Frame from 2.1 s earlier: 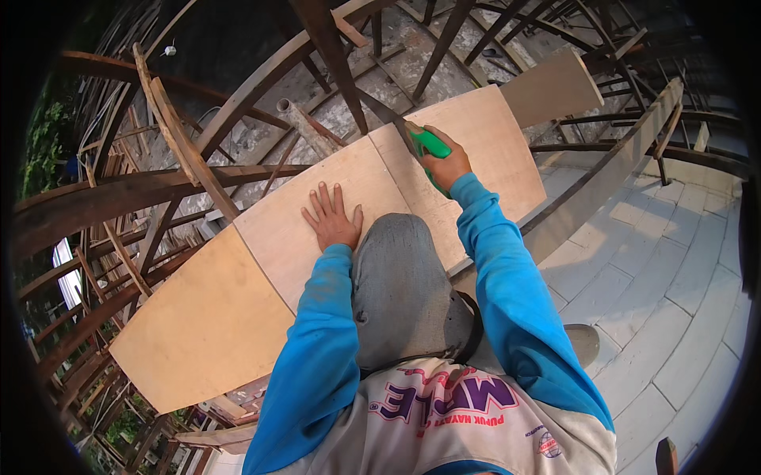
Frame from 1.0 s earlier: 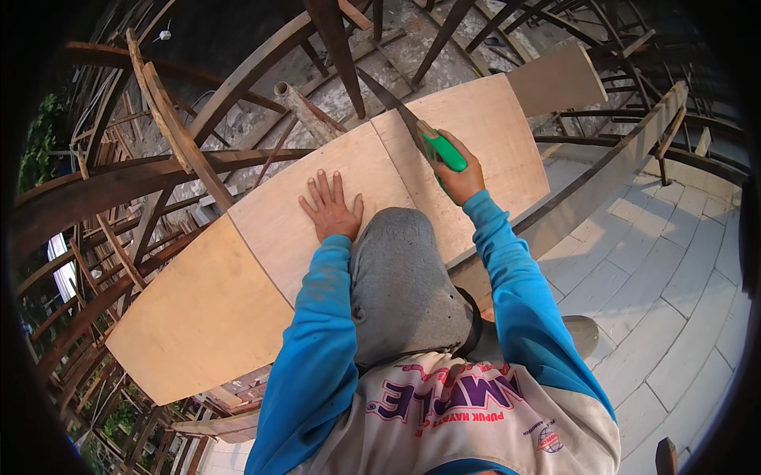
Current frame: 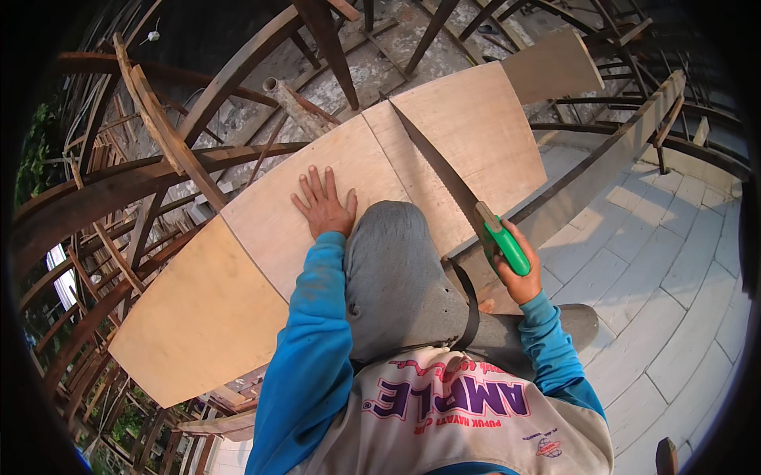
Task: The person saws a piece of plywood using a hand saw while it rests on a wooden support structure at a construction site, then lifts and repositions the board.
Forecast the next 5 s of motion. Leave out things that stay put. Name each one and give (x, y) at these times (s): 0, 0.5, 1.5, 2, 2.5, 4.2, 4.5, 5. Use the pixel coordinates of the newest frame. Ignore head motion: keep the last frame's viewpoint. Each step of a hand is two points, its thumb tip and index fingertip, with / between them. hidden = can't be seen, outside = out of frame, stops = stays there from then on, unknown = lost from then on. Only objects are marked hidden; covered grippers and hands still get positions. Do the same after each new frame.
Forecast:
hand saw with green handle: (468, 204) (445, 165) (398, 97) (417, 128) (459, 189) (467, 206) (412, 118) (406, 115)
right hand: (499, 253)/(500, 214) (477, 218)/(478, 180) (419, 131)/(420, 99) (444, 173)/(446, 139) (493, 243)/(495, 205) (495, 256)/(497, 220) (437, 164)/(440, 129) (437, 167)/(440, 133)

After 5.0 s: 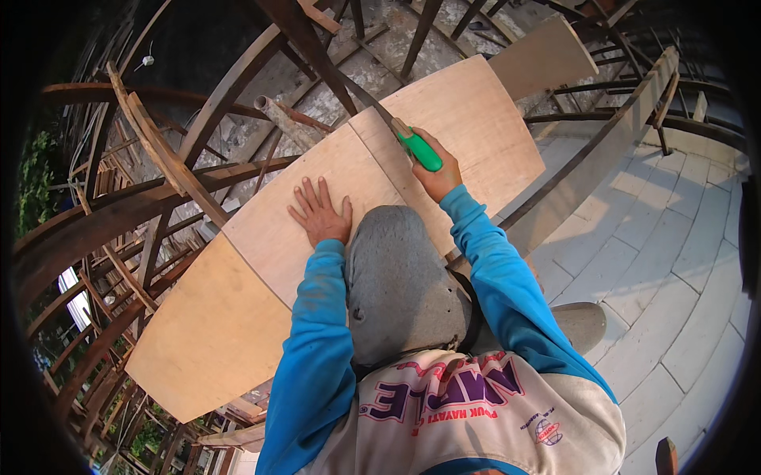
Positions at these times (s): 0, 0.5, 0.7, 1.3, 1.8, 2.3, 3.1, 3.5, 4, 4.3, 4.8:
hand saw with green handle: (392, 123) (432, 175) (391, 118) (398, 121) (407, 131) (439, 177) (402, 133) (453, 188) (422, 159) (419, 148) (452, 184)
right hand: (428, 172)/(428, 138) (470, 233)/(470, 194) (423, 159)/(422, 125) (429, 160)/(427, 126) (441, 179)/(439, 143) (477, 226)/(476, 189) (429, 170)/(429, 134) (490, 244)/(488, 201) (456, 206)/(454, 169) (455, 194)/(454, 158) (492, 237)/(490, 196)

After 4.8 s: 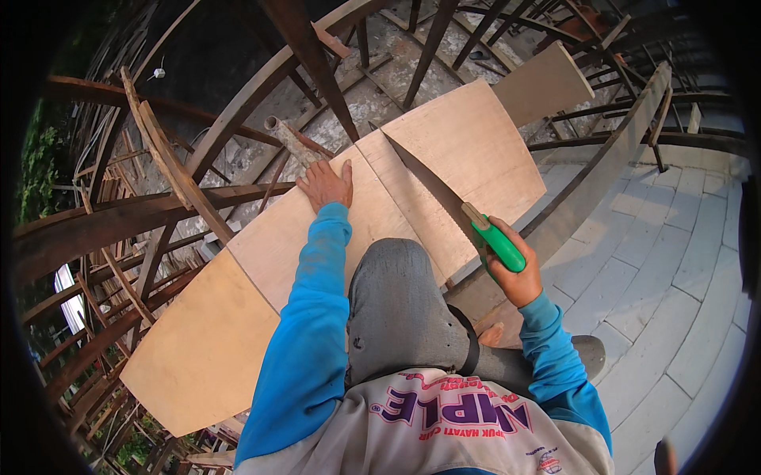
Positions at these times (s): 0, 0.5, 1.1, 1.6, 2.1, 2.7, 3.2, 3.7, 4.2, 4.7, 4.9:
hand saw with green handle: (454, 204) (464, 226) (460, 223) (441, 203) (438, 182) (431, 186) (465, 215) (433, 184) (395, 137) (385, 121) (423, 181)
left hand: (347, 164)/(323, 165) (342, 163)/(320, 166) (339, 161)/(319, 157) (337, 159)/(319, 161) (342, 161)/(325, 160) (336, 158)/(320, 157) (337, 162)/(322, 162) (340, 161)/(324, 162) (344, 159)/(329, 161) (350, 154)/(334, 154) (339, 162)/(323, 160)
right hand: (493, 256)/(491, 215) (501, 280)/(501, 240) (486, 269)/(496, 239) (464, 245)/(470, 214) (457, 222)/(461, 193) (449, 231)/(456, 198) (491, 257)/(493, 224) (456, 226)/(460, 195) (416, 176)/(421, 151) (406, 144)/(411, 123) (449, 216)/(453, 186)

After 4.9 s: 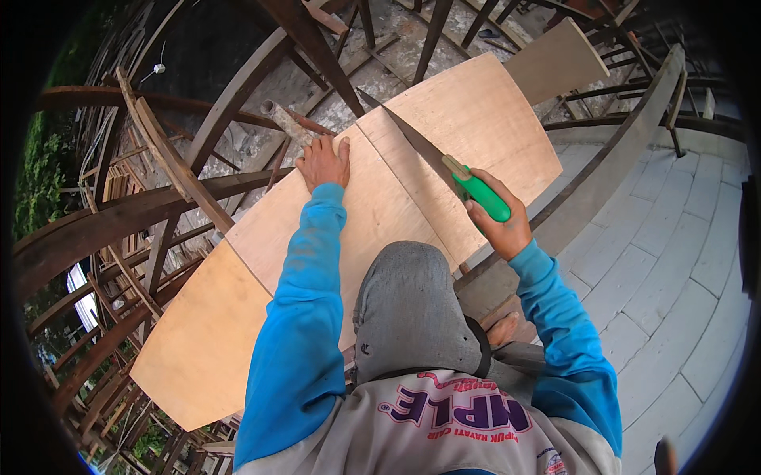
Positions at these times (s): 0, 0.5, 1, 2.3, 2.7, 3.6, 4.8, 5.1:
hand saw with green handle: (438, 160) (410, 118) (407, 113) (458, 170) (462, 196) (455, 236) (475, 200) (474, 198)
left hand: (347, 140)/(331, 139) (353, 135)/(337, 136) (356, 135)/(339, 136) (347, 134)/(330, 134) (336, 129)/(319, 127) (315, 108)/(312, 122) (357, 207)/(332, 181) (357, 222)/(335, 194)
right hand: (466, 200)/(471, 166) (436, 153)/(440, 125) (431, 141)/(435, 114) (487, 218)/(493, 181) (484, 259)/(496, 216) (440, 319)/(459, 251) (490, 271)/(498, 211) (488, 265)/(495, 210)

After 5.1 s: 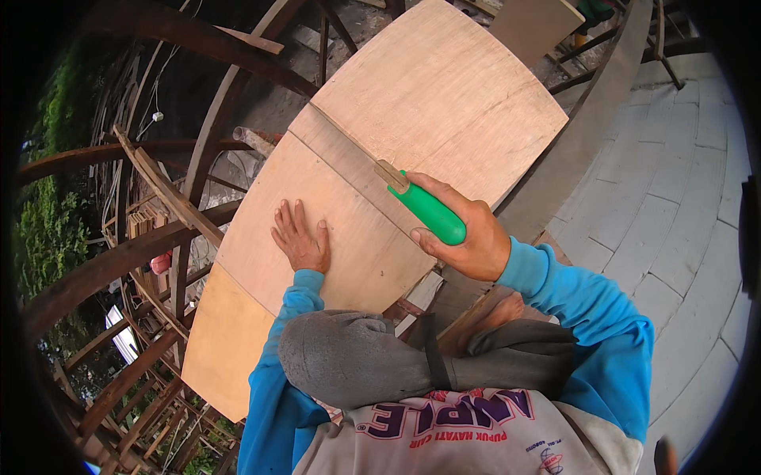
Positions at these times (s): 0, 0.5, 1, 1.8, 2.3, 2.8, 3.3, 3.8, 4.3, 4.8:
hand saw with green handle: (383, 170) (391, 154) (435, 194) (462, 204) (446, 204) (455, 202) (449, 203) (460, 216) (462, 228) (455, 239)
right hand: (419, 237)/(412, 176) (424, 194)/(425, 158) (481, 237)/(479, 199) (513, 254)/(514, 217) (491, 260)/(492, 222) (501, 261)/(503, 224) (496, 256)/(496, 223) (516, 280)/(518, 243) (517, 306)/(522, 263) (505, 340)/(525, 281)

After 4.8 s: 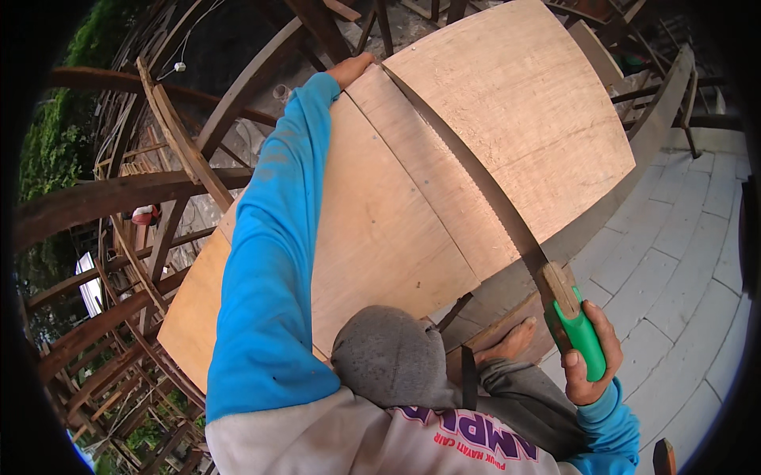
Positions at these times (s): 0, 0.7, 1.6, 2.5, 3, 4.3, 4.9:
hand saw with green handle: (530, 249) (566, 278) (568, 274) (535, 249) (462, 202) (397, 70) (408, 77)
left hand: (375, 59)/(381, 66) (375, 61)/(373, 77) (373, 55)/(370, 64) (366, 64)/(351, 78) (366, 64)/(355, 78) (378, 67)/(369, 83) (387, 68)/(379, 82)
right hand: (569, 353)/(589, 298) (607, 389)/(628, 336) (616, 376)/(624, 324) (570, 342)/(586, 291) (477, 274)/(497, 221) (415, 121)/(424, 88) (433, 122)/(442, 91)

